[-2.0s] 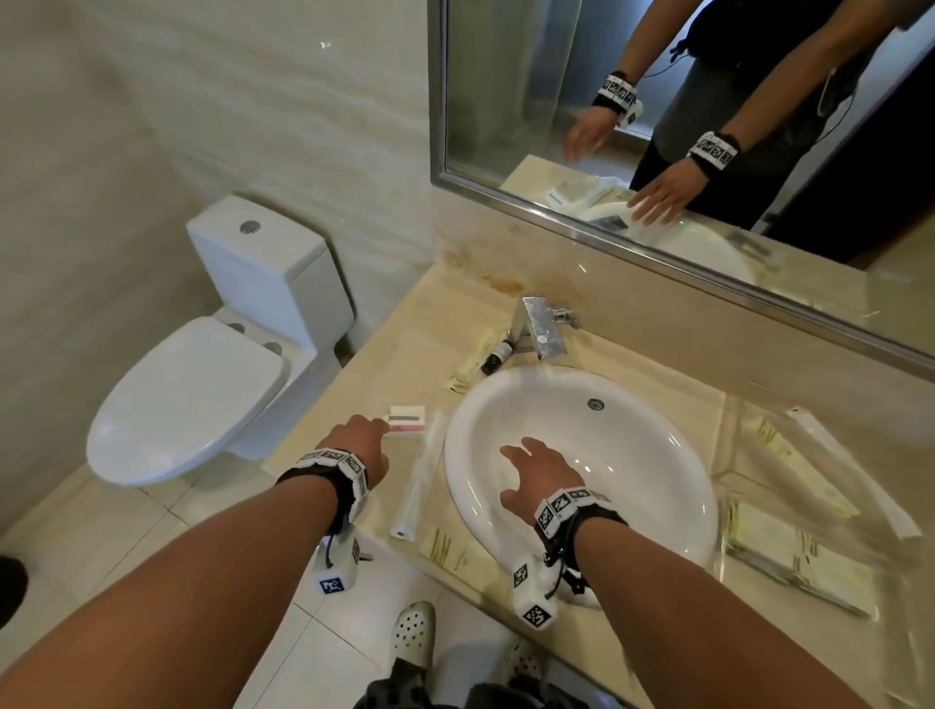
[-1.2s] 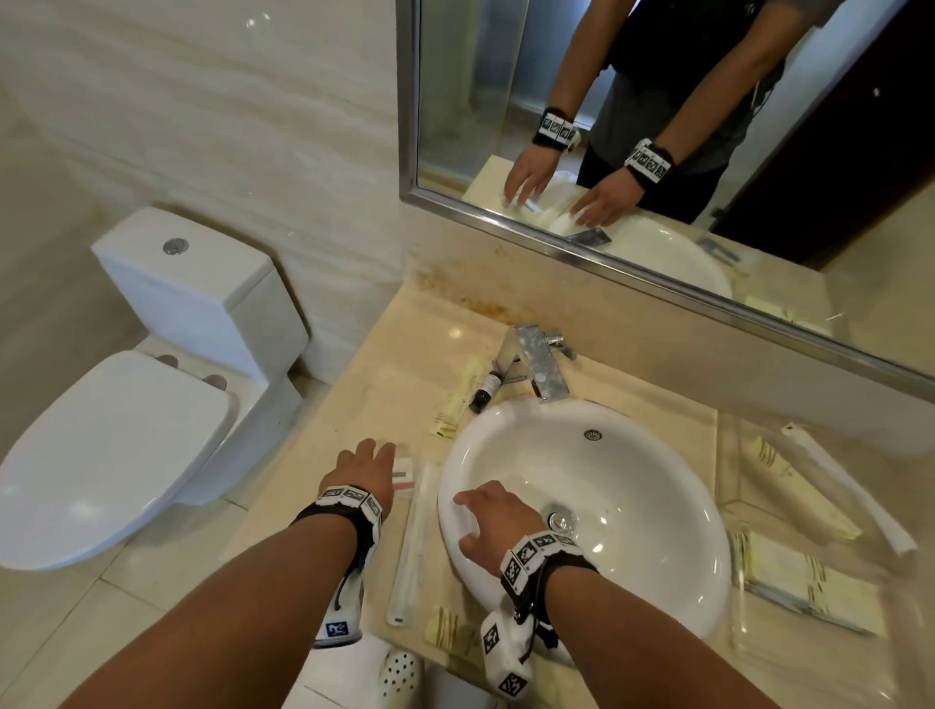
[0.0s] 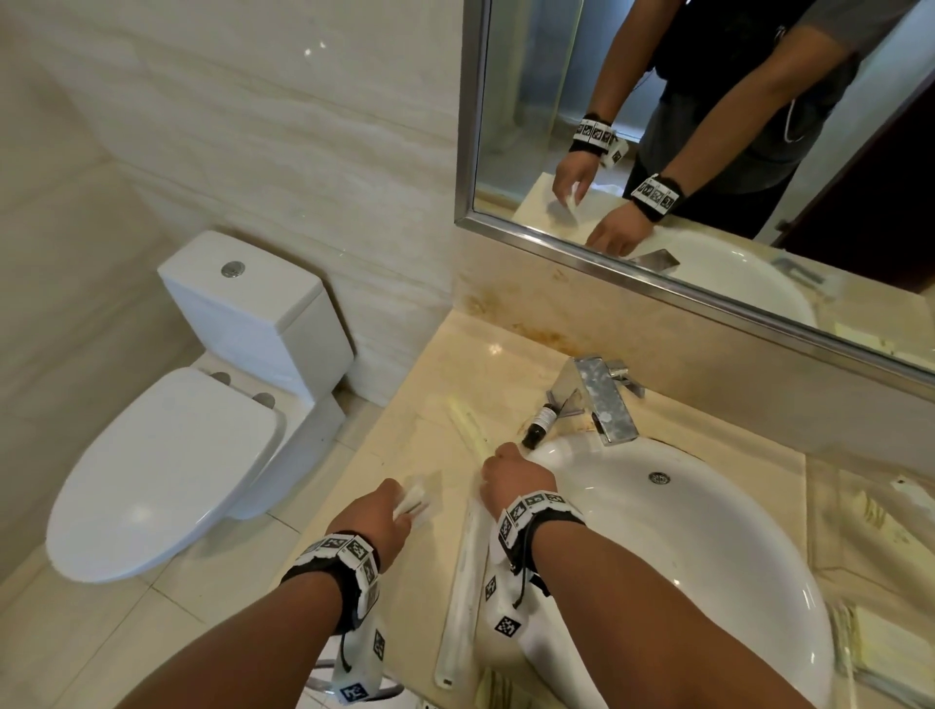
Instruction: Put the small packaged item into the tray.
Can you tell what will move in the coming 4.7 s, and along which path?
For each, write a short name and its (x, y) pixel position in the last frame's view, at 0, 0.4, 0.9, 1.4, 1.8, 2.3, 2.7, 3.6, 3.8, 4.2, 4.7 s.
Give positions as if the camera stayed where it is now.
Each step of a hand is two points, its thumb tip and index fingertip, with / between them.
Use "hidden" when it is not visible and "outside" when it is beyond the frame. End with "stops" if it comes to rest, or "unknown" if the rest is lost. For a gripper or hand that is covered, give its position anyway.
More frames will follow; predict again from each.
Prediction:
small packet with pink stripe: (412, 501) (407, 509) (453, 505) (517, 579) (531, 644) (539, 647) (565, 626) (763, 631) (849, 662) outside outside
narrow yellow packet: (472, 431) (459, 433) (498, 495) outside outside outside outside outside outside outside outside
wide yellow packet: (504, 691) (504, 691) (504, 691) (504, 691) (504, 691) (507, 680) (512, 678) (767, 683) (845, 706) outside outside
left hand: (409, 508)/(397, 499) (402, 514)/(396, 499) (442, 503)/(427, 491) (522, 583)/(489, 576) (518, 643)/(499, 638) (514, 640)/(510, 635) (544, 619)/(534, 612) (748, 619)/(730, 606) (822, 646)/(807, 626) (915, 630)/(900, 617) outside
right hand: (499, 483)/(494, 476) (492, 470)/(489, 459) (532, 517)/(543, 536) (609, 707)/(605, 698) outside outside outside outside outside outside outside

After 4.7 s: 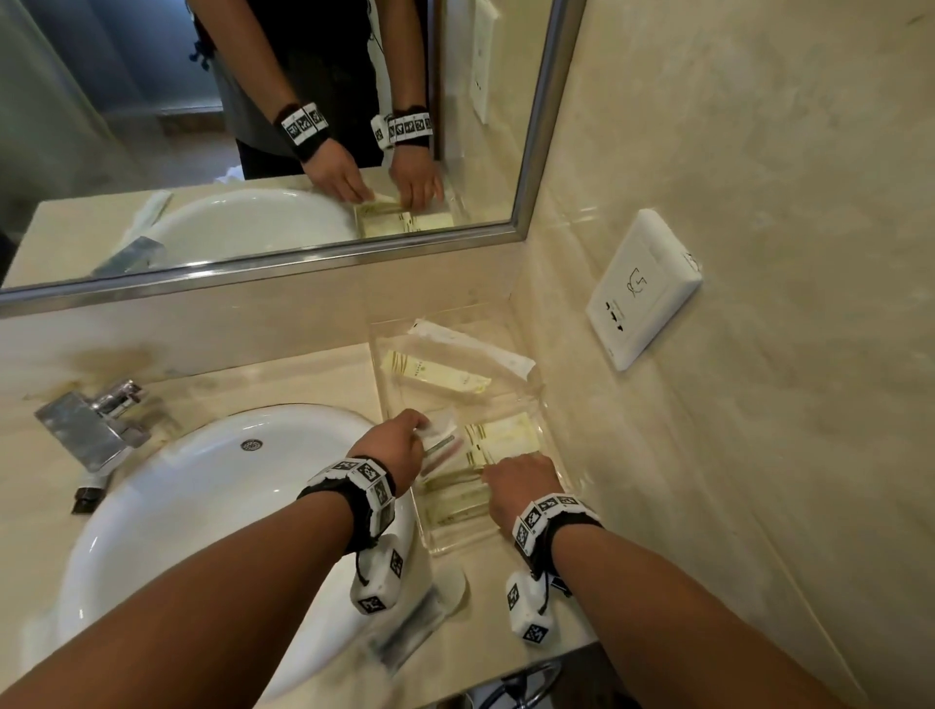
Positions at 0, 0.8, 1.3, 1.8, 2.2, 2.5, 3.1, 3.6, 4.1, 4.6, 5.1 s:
small packet with pink stripe: (441, 441) (491, 444) (514, 432) stops
narrow yellow packet: (456, 482) (490, 483) (490, 483) (490, 483) (490, 483) (485, 490) (492, 485) (489, 483) stops
wide yellow packet: (457, 501) (485, 500) (485, 500) (485, 500) (485, 500) (485, 500) (485, 500) (485, 500) (484, 506) (483, 502) (466, 505)
left hand: (413, 432)/(424, 423) (459, 432)/(480, 425) (466, 433)/(475, 429) (461, 473)/(474, 464) (462, 480)/(470, 480) (455, 514)/(457, 523) (459, 530)/(458, 516) (453, 530)/(457, 515) (449, 525)/(453, 511) (454, 523)/(454, 514) (461, 528)/(455, 513)
right hand: (505, 490)/(490, 480) (504, 469)/(500, 455) (539, 439)/(525, 438) (513, 462)/(514, 435) (517, 488)/(507, 488) (504, 499)/(498, 483) (501, 517)/(500, 493) (514, 500)/(510, 495) (509, 509)/(505, 508) (496, 517)/(501, 509) (494, 522)/(503, 498)

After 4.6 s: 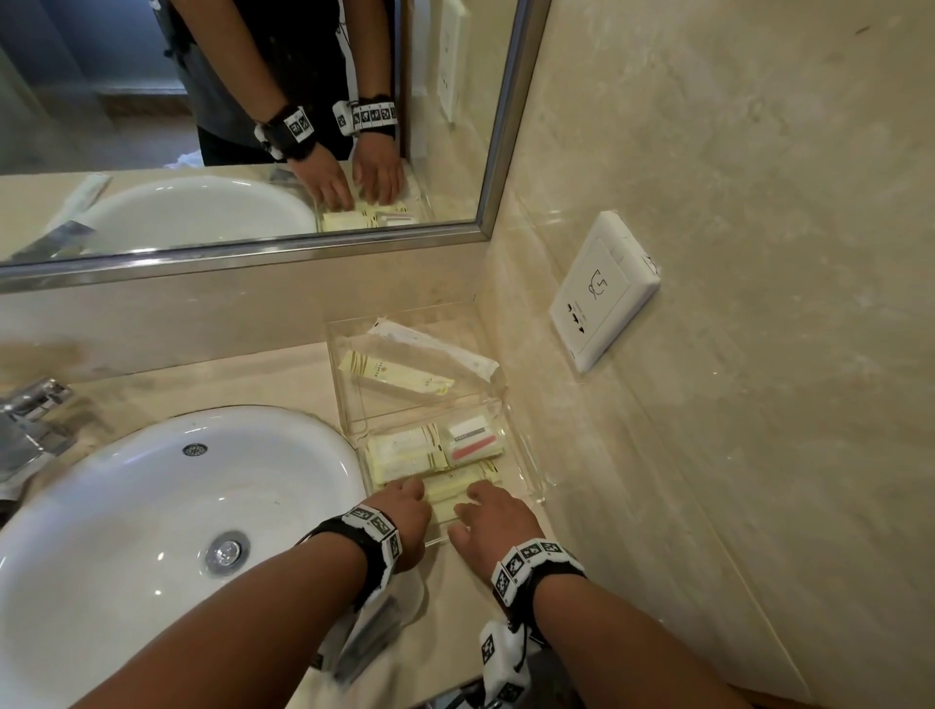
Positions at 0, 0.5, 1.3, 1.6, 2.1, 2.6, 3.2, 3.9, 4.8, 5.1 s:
slim yellow packet: (396, 374) (396, 374) (396, 374) (396, 374) (381, 371) (374, 392) (398, 398) (398, 382) (442, 519) (439, 520)
left hand: (413, 529)/(414, 520) (420, 535)/(415, 519) (423, 539)/(425, 510) (417, 472)/(418, 460) (360, 414)/(351, 382) (360, 423)/(352, 393) (379, 436)/(375, 402) (362, 444)/(362, 418) (408, 565)/(414, 539) (404, 561)/(410, 548)
right hand: (457, 523)/(462, 513) (455, 528)/(464, 502) (464, 541)/(455, 496) (431, 478)/(432, 453) (430, 399)/(414, 366) (436, 395)/(418, 384) (456, 410)/(431, 376) (456, 389)/(441, 384) (476, 516)/(479, 524) (471, 527)/(459, 514)

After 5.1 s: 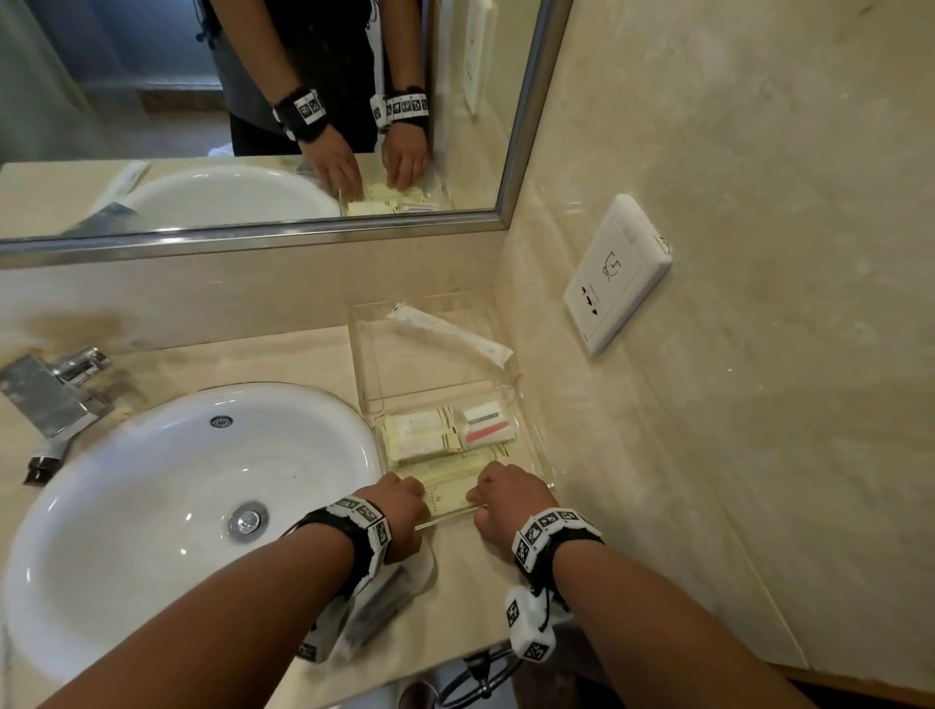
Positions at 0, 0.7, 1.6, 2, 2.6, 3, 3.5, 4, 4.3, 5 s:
slim white packet: (450, 333) (450, 333) (436, 336) (434, 414) (462, 500) stops
gray razor in clear wrapper: (386, 602) (386, 602) (386, 602) (386, 602) (386, 602) (386, 602) (386, 602) (385, 598) (401, 553) (482, 445)
left hand: (415, 533)/(421, 522) (380, 448)/(387, 425) (353, 408)/(355, 383) (375, 416)/(367, 376) (421, 512)/(427, 508) (418, 513)/(429, 503) (350, 465)/(357, 447) (337, 480)/(350, 461) (372, 462)/(367, 458) (458, 475)/(455, 479)
right hand: (481, 505)/(469, 493) (468, 440)/(459, 442) (481, 358)/(471, 353) (490, 411)/(477, 409) (511, 497)/(485, 480) (504, 516)/(482, 473) (453, 510)/(436, 471) (429, 596)/(413, 573) (410, 582)/(429, 580) (474, 453)/(471, 471)

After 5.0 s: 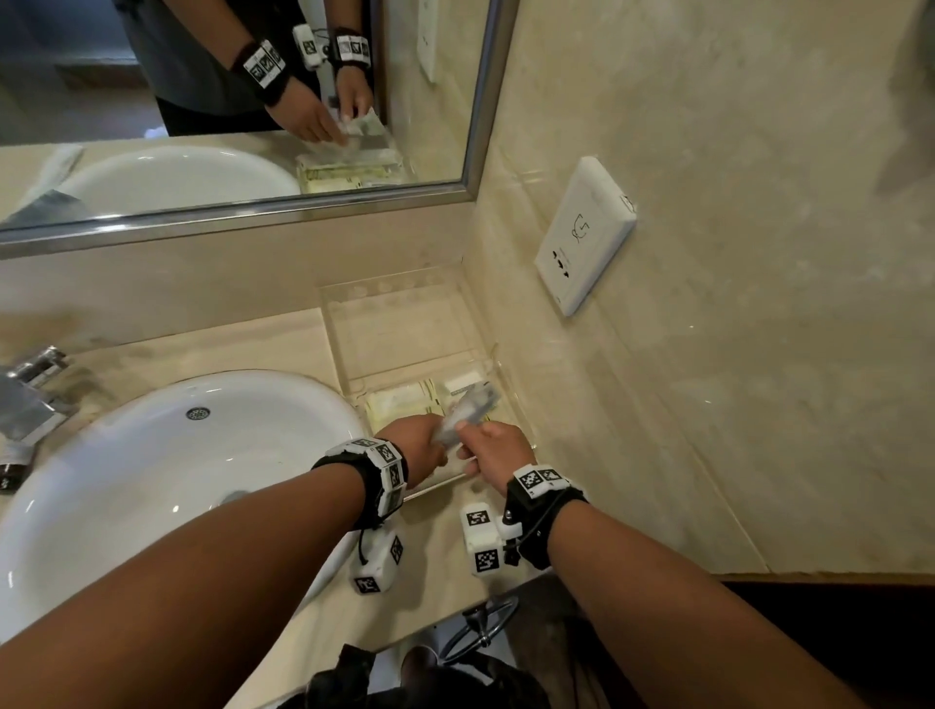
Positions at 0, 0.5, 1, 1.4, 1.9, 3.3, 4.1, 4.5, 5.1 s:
gray razor in clear wrapper: (466, 414) (461, 417) (498, 403) (503, 400) (506, 395) (501, 400) stops
left hand: (446, 443)/(443, 448) (426, 401)/(430, 390) (477, 401)/(481, 358) (474, 395)/(486, 358) (479, 398)/(490, 364) (422, 412)/(436, 394) (312, 441)/(314, 412) (66, 589)/(71, 551) outside
right hand: (459, 421)/(457, 439) (475, 433)/(479, 436) (512, 421)/(516, 423) (505, 425)/(505, 417) (489, 441)/(501, 411) (469, 452)/(466, 452) (396, 437)/(381, 421) (217, 518)/(196, 504) (43, 609)/(20, 594)

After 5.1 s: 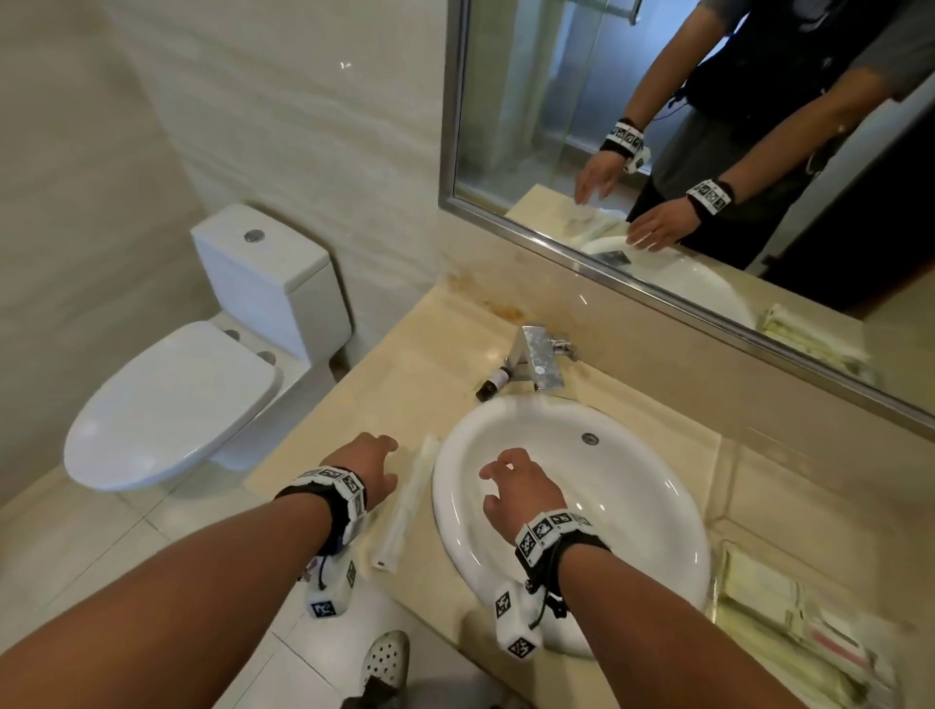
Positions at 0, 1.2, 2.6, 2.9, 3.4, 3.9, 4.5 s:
small dark bottle with white label: (494, 383) (497, 371) (754, 611) (797, 651) (786, 641) (811, 647) (811, 647)
long white packet: (406, 503) hidden (748, 537) (779, 564) (782, 571) (795, 615) (807, 668)
left hand: (395, 471)/(393, 440) (409, 436)/(408, 416) (739, 540)/(727, 531) (773, 568)/(765, 552) (777, 574)/(768, 559) (795, 607)/(784, 590) (763, 648)/(763, 621)
right hand: (493, 494)/(482, 471) (465, 394)/(478, 386) (760, 610)/(759, 595) (822, 664)/(802, 640) (811, 670)/(799, 633) (829, 657)/(847, 616) (899, 707)/(886, 677)

